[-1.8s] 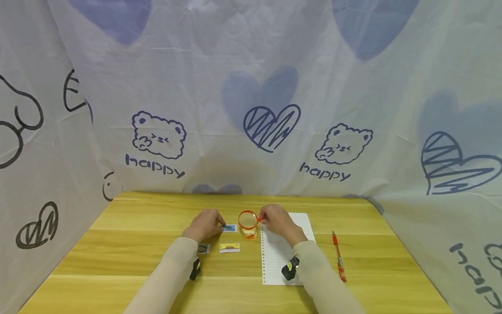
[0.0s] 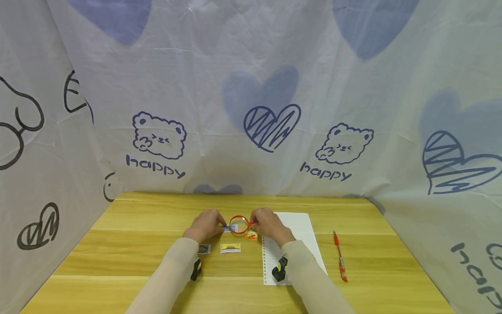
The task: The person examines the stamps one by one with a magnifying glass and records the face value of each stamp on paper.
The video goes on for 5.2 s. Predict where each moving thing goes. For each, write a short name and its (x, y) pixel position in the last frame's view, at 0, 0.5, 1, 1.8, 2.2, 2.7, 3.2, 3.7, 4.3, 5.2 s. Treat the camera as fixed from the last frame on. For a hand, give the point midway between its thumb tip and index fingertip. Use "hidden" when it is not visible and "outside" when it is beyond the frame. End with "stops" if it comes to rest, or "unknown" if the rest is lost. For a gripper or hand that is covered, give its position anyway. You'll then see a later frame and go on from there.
red magnifying glass: (247, 224) (247, 224) (256, 219) (294, 220) (313, 224) (333, 227) (351, 229) (362, 235) (366, 242) (369, 245)
right hand: (251, 221) (251, 221) (259, 217) (295, 218) (313, 223) (331, 227) (349, 229) (360, 234) (364, 239) (366, 242)

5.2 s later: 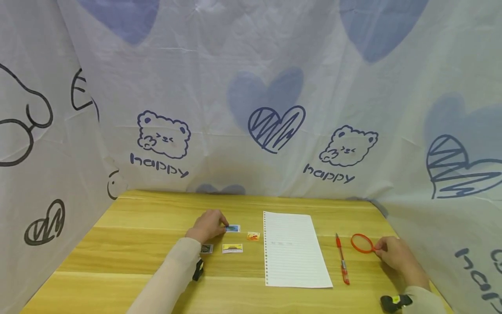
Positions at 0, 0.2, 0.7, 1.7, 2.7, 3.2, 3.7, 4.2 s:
left hand: (227, 224) (227, 223) (228, 224) (265, 253) (265, 263) stops
right hand: (368, 246) (369, 247) (366, 241) (339, 241) (333, 245) stops

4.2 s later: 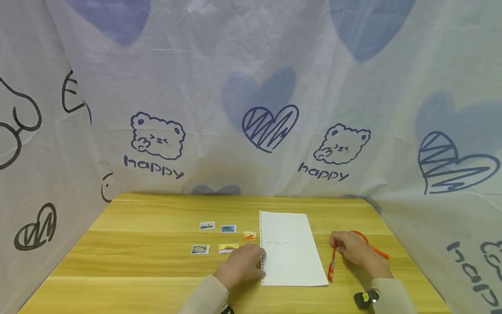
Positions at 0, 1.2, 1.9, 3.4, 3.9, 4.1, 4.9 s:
red pen: (333, 257) (339, 229) (331, 229) (313, 225) stops
right hand: (328, 243) (322, 233) (309, 227) (291, 234) stops

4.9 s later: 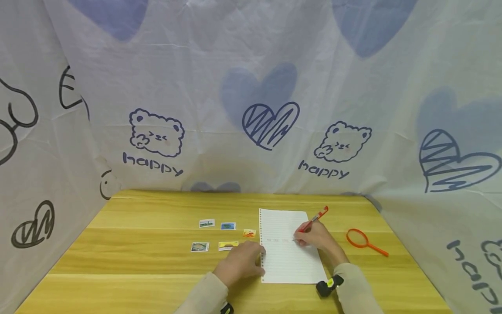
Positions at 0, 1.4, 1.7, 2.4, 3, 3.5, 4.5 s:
red pen: (311, 223) (315, 225) (314, 226) (314, 224) (313, 223) (313, 222) (331, 238)
right hand: (292, 231) (294, 232) (294, 233) (294, 233) (292, 232) (296, 229) (323, 227)

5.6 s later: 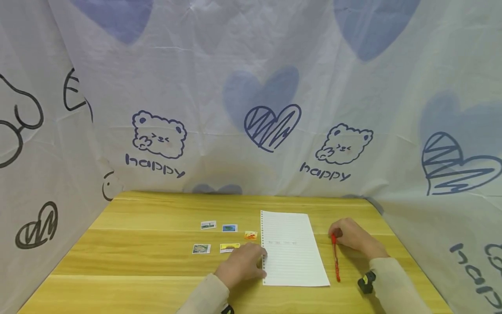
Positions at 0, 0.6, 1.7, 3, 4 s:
left hand: (263, 261) (264, 261) (264, 260) (206, 221) (204, 221)
right hand: (326, 235) (328, 236) (328, 237) (362, 240) (359, 238)

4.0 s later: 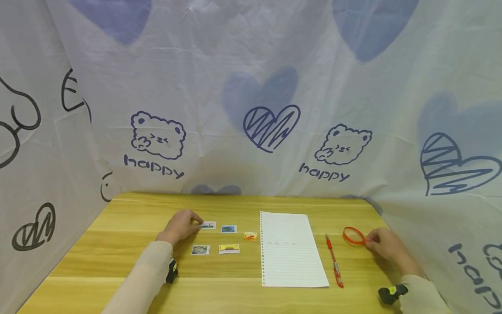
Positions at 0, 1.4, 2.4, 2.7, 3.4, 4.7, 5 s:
red magnifying glass: (363, 240) (281, 213) (229, 215) (222, 218) stops
right hand: (358, 238) (281, 213) (232, 214) (226, 216) stops

